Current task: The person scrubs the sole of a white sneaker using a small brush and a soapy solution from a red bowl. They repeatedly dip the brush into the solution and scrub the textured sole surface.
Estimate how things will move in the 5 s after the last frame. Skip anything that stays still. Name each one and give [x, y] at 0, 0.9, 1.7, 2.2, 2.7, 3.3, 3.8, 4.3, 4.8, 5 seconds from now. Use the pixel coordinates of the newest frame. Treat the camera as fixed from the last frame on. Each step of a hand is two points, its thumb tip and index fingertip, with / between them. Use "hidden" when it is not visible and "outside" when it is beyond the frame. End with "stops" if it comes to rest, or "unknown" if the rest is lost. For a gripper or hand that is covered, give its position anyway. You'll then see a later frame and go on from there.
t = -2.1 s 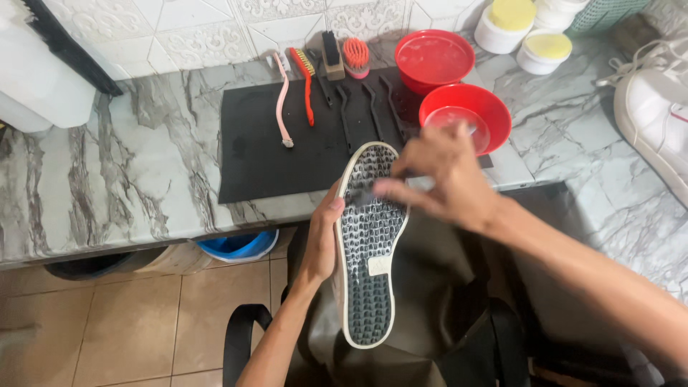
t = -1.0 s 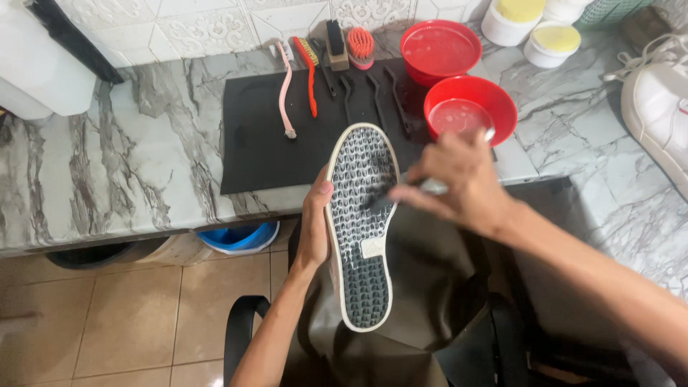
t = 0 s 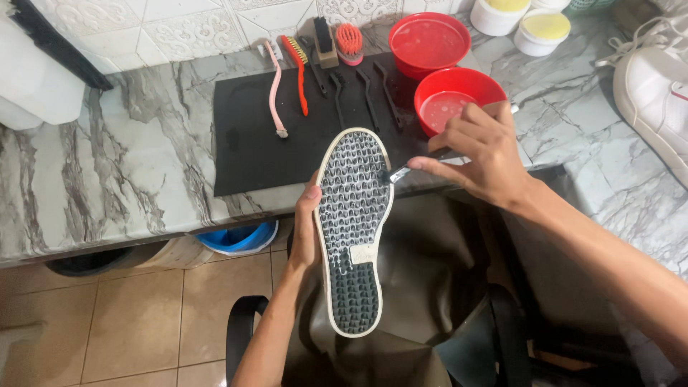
white sneaker with black textured sole: [353, 231] [352, 245] [362, 242] [359, 233] [356, 226] [350, 217] [347, 213] [342, 209] [342, 205] [348, 211]
small black scrubbing brush: [434, 153] [419, 186] [398, 193] [383, 215] [398, 191] [403, 199] [405, 202] [408, 217] [404, 213] [409, 193]
left hand: [318, 191]/[345, 158] [330, 209]/[362, 172] [343, 202]/[360, 161] [339, 185]/[362, 154] [333, 180]/[355, 148] [321, 176]/[339, 142] [315, 175]/[331, 135] [309, 180]/[313, 138] [306, 178]/[315, 137] [314, 179]/[328, 140]
right hand: [412, 168]/[435, 156] [391, 212]/[410, 196] [365, 218]/[388, 204] [349, 249]/[375, 229] [369, 216]/[389, 192] [379, 229]/[402, 210] [381, 227]/[404, 209] [380, 236]/[406, 223] [374, 228]/[401, 218] [386, 204]/[410, 196]

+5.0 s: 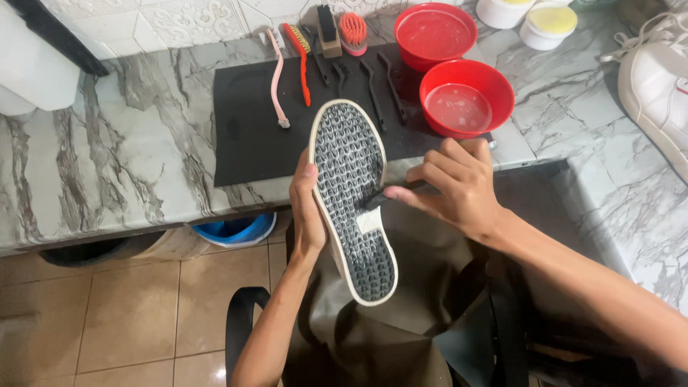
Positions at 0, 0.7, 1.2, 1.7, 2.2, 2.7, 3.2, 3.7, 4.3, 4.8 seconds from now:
white sneaker with black textured sole: [353, 201] [351, 203] [353, 201] [356, 202] [373, 202] [377, 208] [376, 202] [373, 210] [368, 209] [357, 205]
small black scrubbing brush: [415, 184] [467, 5] [482, 4] [482, 98] [425, 184] [403, 221] [402, 199] [404, 178] [408, 168] [403, 219]
left hand: [319, 168]/[333, 129] [307, 165]/[335, 138] [314, 159]/[345, 135] [313, 158]/[345, 137] [340, 155]/[367, 130] [359, 157]/[378, 127] [352, 153]/[370, 126] [358, 160]/[375, 132] [341, 161]/[361, 137] [333, 158]/[348, 128]
right hand: [391, 195]/[415, 188] [486, 13]/[472, 3] [502, 17]/[490, 3] [501, 113]/[491, 100] [428, 216]/[419, 202] [397, 250]/[390, 248] [402, 243]/[386, 226] [407, 217]/[390, 200] [401, 198]/[397, 186] [410, 256]/[387, 241]

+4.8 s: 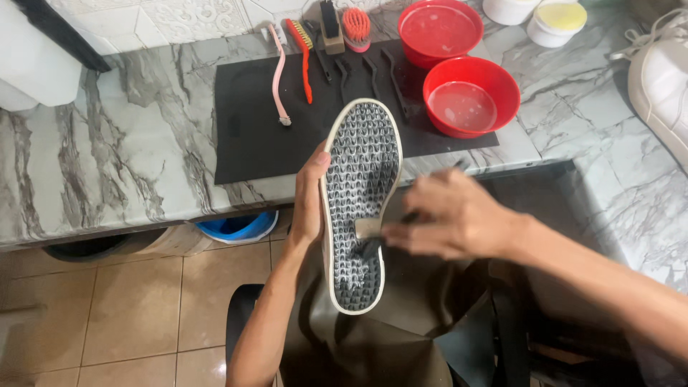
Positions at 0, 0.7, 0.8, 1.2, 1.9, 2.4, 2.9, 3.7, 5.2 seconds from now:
white sneaker with black textured sole: [358, 205] [357, 209] [358, 208] [355, 204] [329, 208] [262, 205] stops
small black scrubbing brush: [404, 220] [401, 266] [413, 224] [398, 229] [446, 127] [358, 58] [352, 73] [329, 89] [329, 89]
orange-handled brush with yellow bristles: [305, 60] [305, 60] [305, 60] [305, 60] [305, 60] [305, 60] [305, 60] [299, 54] [289, 55]
left hand: [333, 157]/[350, 127] [335, 156]/[355, 129] [336, 159]/[354, 136] [328, 153]/[348, 126] [288, 168]/[301, 191] [197, 182]/[232, 150] [202, 180]/[235, 158] [199, 178]/[235, 158] [196, 174]/[232, 153]
right hand: [411, 259]/[388, 243] [399, 290]/[391, 286] [419, 253]/[397, 244] [401, 260]/[388, 250] [473, 129]/[461, 121] [387, 82]/[386, 77] [358, 94]/[365, 87] [308, 106]/[320, 107] [293, 107]/[303, 102]

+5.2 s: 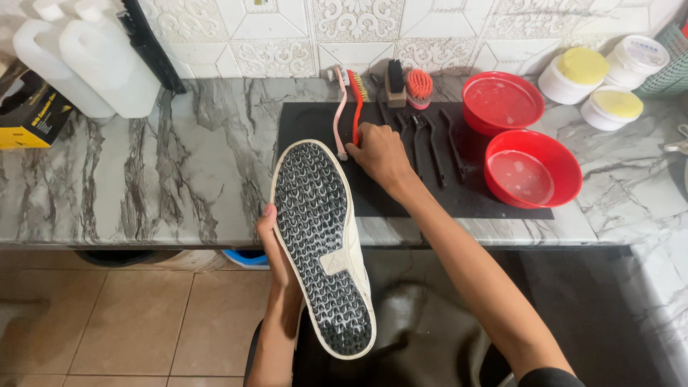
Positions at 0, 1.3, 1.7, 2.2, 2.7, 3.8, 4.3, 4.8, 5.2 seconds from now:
white sneaker with black textured sole: [323, 247] [326, 249] [326, 247] [327, 244] [330, 243] [354, 238] [358, 243] [361, 244] [367, 243]
small black scrubbing brush: [414, 145] [414, 145] [414, 145] [414, 145] [414, 145] [420, 99] [473, 99] [531, 88] [547, 80]
left hand: [266, 208]/[296, 190] [275, 211]/[303, 197] [273, 207]/[305, 193] [274, 204]/[305, 192] [279, 201]/[310, 187] [307, 192]/[337, 180] [312, 194]/[342, 182] [316, 197]/[345, 191] [325, 195]/[358, 185]
right hand: [352, 152]/[361, 149] [364, 129]/[377, 135] [390, 109]/[395, 73] [389, 105]/[389, 70] [411, 102]/[412, 86] [428, 118]/[432, 105] [472, 113]/[455, 86] [536, 113]/[540, 84] [563, 97]/[545, 78]

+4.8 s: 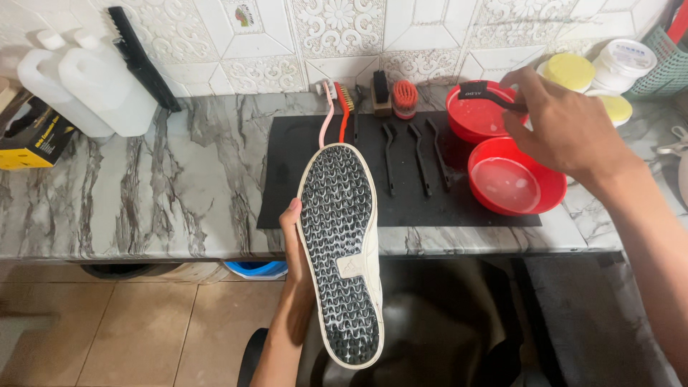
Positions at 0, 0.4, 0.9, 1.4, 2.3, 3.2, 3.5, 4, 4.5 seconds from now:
white sneaker with black textured sole: [342, 255] [347, 254] [350, 253] [365, 245] [405, 253] [385, 260] [375, 256] [371, 256] [390, 254]
small black scrubbing brush: [497, 98] [519, 89] [519, 97] [535, 172] [468, 291] [535, 105] [521, 102] [515, 105] [538, 181]
left hand: [296, 209]/[325, 203] [303, 207]/[339, 197] [308, 207]/[341, 201] [322, 197]/[359, 190] [377, 202]/[404, 182] [343, 203]/[381, 199] [332, 200]/[356, 195] [328, 198]/[351, 191] [345, 195]/[386, 186]
right hand: [512, 121]/[515, 92] [542, 104]/[525, 85] [534, 110]/[531, 96] [555, 188]/[544, 171] [452, 318]/[458, 302] [568, 123]/[560, 112] [534, 113]/[528, 103] [533, 115]/[528, 106] [561, 193]/[556, 178]

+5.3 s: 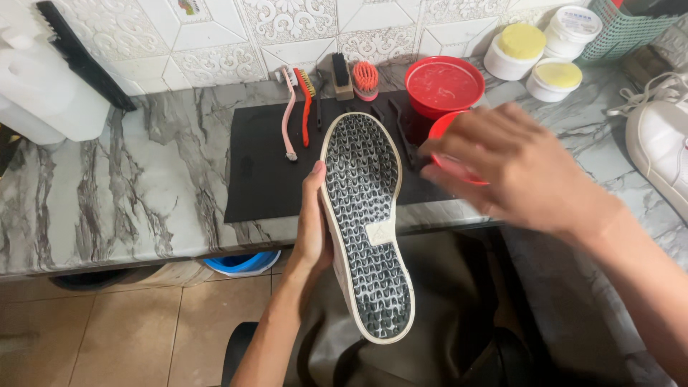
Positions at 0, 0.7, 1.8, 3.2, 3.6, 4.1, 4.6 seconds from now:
white sneaker with black textured sole: [364, 226] [344, 231] [309, 232] [332, 222] [365, 237] [355, 225] [347, 229]
small black scrubbing brush: [451, 158] [497, 127] [399, 111] [496, 139] [420, 226] [414, 239] [390, 256]
left hand: [320, 173]/[355, 176] [301, 181]/[337, 166] [249, 177]/[291, 165] [292, 180]/[327, 168] [342, 196]/[327, 219] [328, 197]/[316, 219] [319, 194]/[330, 176]
right hand: [431, 182]/[430, 159] [530, 139]/[532, 139] [411, 122]/[405, 119] [520, 148]/[510, 135] [422, 261]/[405, 244] [415, 276]/[395, 258] [382, 275]/[379, 269]

